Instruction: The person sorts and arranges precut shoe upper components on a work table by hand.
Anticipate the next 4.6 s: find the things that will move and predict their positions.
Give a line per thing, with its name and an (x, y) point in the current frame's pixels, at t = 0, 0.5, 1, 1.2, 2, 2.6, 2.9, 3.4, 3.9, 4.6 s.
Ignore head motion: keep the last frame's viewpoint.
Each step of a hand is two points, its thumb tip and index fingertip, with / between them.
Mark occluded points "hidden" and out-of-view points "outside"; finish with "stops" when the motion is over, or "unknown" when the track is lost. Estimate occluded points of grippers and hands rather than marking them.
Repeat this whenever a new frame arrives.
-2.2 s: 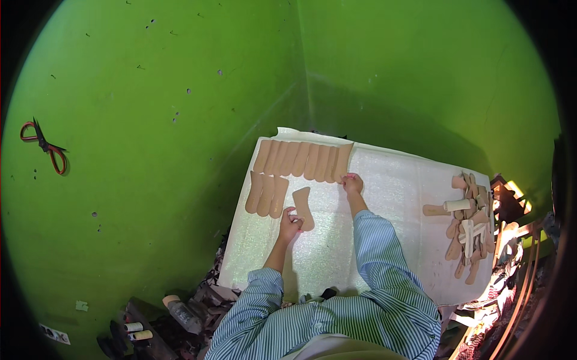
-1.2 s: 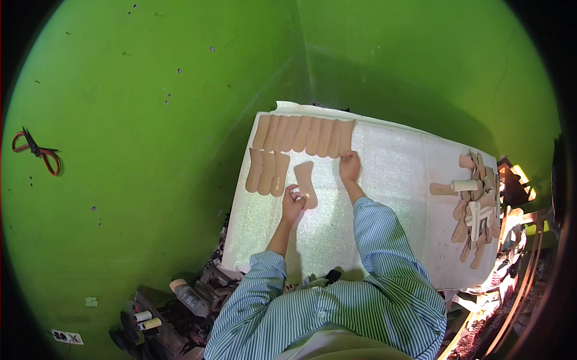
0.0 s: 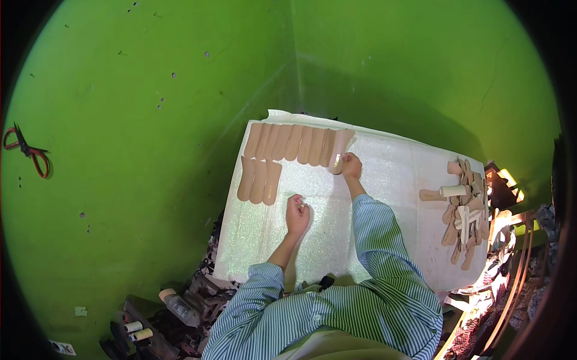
tan insole-shaped piece: (432, 195) (432, 195) (432, 195) (432, 195) (432, 195) (432, 195) (432, 195) (437, 196) (427, 200) (386, 198)
left hand: (305, 205)/(300, 197) (326, 192)/(326, 181) (333, 181)/(333, 162) (332, 182)/(332, 162) (332, 182)/(330, 162) (353, 191)/(354, 171) (383, 208)/(384, 187) (422, 207)/(429, 191) (410, 201)/(412, 199) (381, 195)/(375, 203)
right hand: (343, 156)/(344, 155) (350, 153)/(351, 154) (351, 154)/(350, 152) (351, 154)/(350, 152) (355, 154)/(358, 152) (386, 177)/(388, 176) (415, 206)/(421, 200) (451, 231)/(463, 224) (456, 217)/(458, 214) (402, 188)/(396, 186)

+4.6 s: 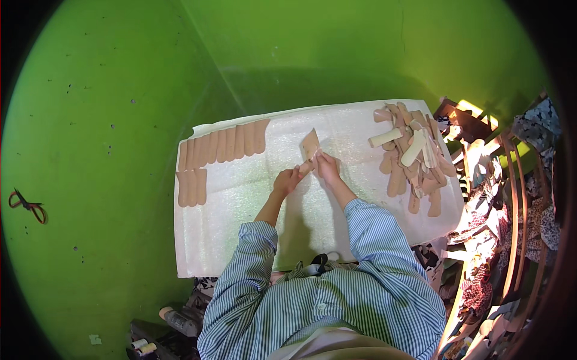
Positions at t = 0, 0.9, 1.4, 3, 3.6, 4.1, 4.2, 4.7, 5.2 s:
tan insole-shaped piece: (305, 168) (287, 163) (287, 163) (287, 163) (287, 163) (287, 163) (287, 163) (291, 173) (284, 166)
tan insole-shaped piece: (312, 146) (280, 164) (271, 173) (270, 134) stops
left hand: (299, 167)/(300, 177) (283, 177)/(284, 170) (276, 183)/(278, 182) (268, 144)/(265, 144) (269, 145)/(266, 144) (269, 144)/(264, 141) (271, 145)/(264, 138) (286, 176)/(297, 166) (288, 177)/(284, 167)
right hand: (319, 153)/(314, 154) (313, 174)/(312, 166) (313, 177)/(313, 171) (315, 178)/(314, 177) (316, 178)/(314, 177) (315, 178)/(314, 178) (315, 178)/(314, 178) (316, 176)/(314, 174) (317, 171)/(315, 170)

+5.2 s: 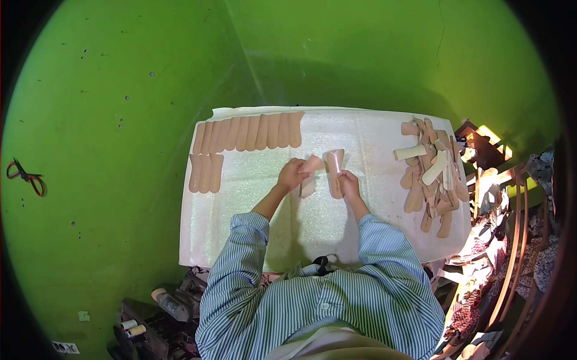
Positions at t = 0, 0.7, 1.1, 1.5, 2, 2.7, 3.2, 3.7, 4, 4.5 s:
tan insole-shaped piece: (309, 166) (262, 175) (239, 175) (272, 173) (276, 171) (284, 165) (316, 133) (318, 130) stops
tan insole-shaped piece: (335, 173) (296, 168) (278, 154) (308, 131) (309, 130) (311, 127) (307, 129) stops
tan piece with cream backing: (307, 184) (307, 184) (307, 184) (307, 184) (307, 184) (307, 184) (307, 184) (306, 176) (303, 179) (294, 150)
left hand: (310, 176)/(308, 165) (263, 171)/(263, 168) (238, 171)/(236, 169) (272, 170)/(272, 168) (276, 167)/(276, 165) (284, 161)/(283, 160) (304, 164)/(301, 158) (312, 181)/(304, 167) (304, 179)/(300, 162) (300, 165)/(298, 154)
right hand: (339, 174)/(337, 172) (300, 168)/(301, 167) (283, 155)/(285, 153) (313, 132)/(316, 132) (315, 131)/(318, 131) (313, 137)/(314, 137) (318, 141)/(318, 142) (321, 135)/(325, 136) (326, 134)/(330, 134) (301, 153)/(301, 158)

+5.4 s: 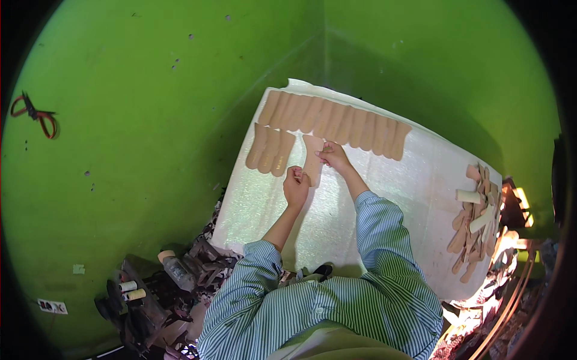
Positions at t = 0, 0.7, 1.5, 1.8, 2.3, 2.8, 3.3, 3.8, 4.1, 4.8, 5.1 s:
tan piece with cream backing: (313, 160) (294, 157) stops
tan insole-shaped piece: hidden hidden hidden hidden hidden hidden hidden (464, 209) (457, 208) (464, 194) (453, 187)
bunch of cream-backed tan pieces: (482, 220) (482, 220) (482, 220) (482, 220) (482, 220) (480, 210) (489, 201) (489, 207) (489, 207) hidden hidden
left hand: (305, 173)/(301, 170) (287, 171)/(288, 168) (369, 180)/(370, 162) (432, 212)/(440, 191) (468, 235)/(478, 218) (465, 220)/(468, 207) (452, 209)/(452, 201) (459, 209)/(454, 193) (455, 202)/(450, 188) (461, 203)/(458, 198) (453, 198)/(449, 192)
right hand: (316, 152)/(321, 150) (302, 150)/(310, 145) (378, 162)/(387, 156) (447, 199)/(454, 193) (478, 235)/(484, 232) (479, 226)/(482, 222) (487, 223)/(490, 220) (474, 228)/(475, 225) (477, 222)/(479, 218) (466, 213)/(468, 207) (472, 219)/(473, 216)

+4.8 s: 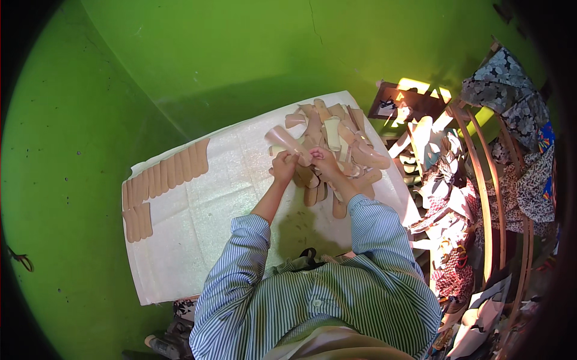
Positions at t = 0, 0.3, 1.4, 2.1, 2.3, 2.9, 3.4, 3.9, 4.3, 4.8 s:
tan insole-shaped piece: (288, 145) (275, 150) (208, 185) (207, 174) (206, 176) (155, 219) (154, 218) (148, 212) (150, 220) (150, 220)
tan insole-shaped piece: hidden (310, 153) (233, 174) (238, 182) (239, 182) (186, 198) (196, 201) (197, 186) (206, 155) (208, 153)
left hand: (292, 155)/(289, 153) (283, 158)/(279, 156) (219, 192)/(221, 191) (214, 184)/(211, 184) (212, 187)/(209, 186) (160, 227)/(156, 226) (159, 223)/(156, 223) (161, 218)/(157, 215) (194, 212)/(191, 207) (195, 212)/(191, 209)
right hand: (309, 157)/(309, 150) (322, 157)/(324, 152) (246, 173)/(246, 172) (252, 183)/(252, 182) (252, 185)/(252, 185) (206, 198)/(207, 196) (217, 199)/(219, 198) (218, 185)/(220, 184) (224, 153)/(226, 153) (225, 152)/(228, 152)

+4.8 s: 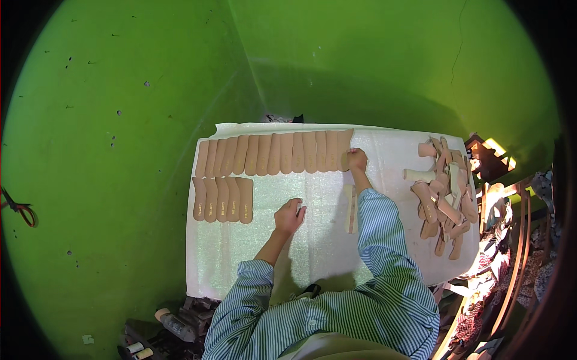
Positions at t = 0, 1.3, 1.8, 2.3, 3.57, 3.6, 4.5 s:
tan insole-shaped piece: (350, 209) (322, 200) (281, 198) (352, 155) (353, 148) stops
tan insole-shaped piece: (426, 202) (426, 202) (426, 202) (426, 202) (426, 202) (426, 202) (429, 217)
left hand: (305, 208)/(301, 202) (313, 206)/(313, 204) (271, 207)/(271, 204) (304, 214)/(304, 213) (297, 209)/(296, 209) (297, 208)/(296, 208) (410, 209)/(407, 199)
right hand: (349, 151)/(350, 151) (326, 195)/(325, 189) (288, 209)/(287, 209) (356, 165)/(355, 164) (391, 171)/(391, 164) (396, 174)/(396, 167) (426, 204)/(425, 196)

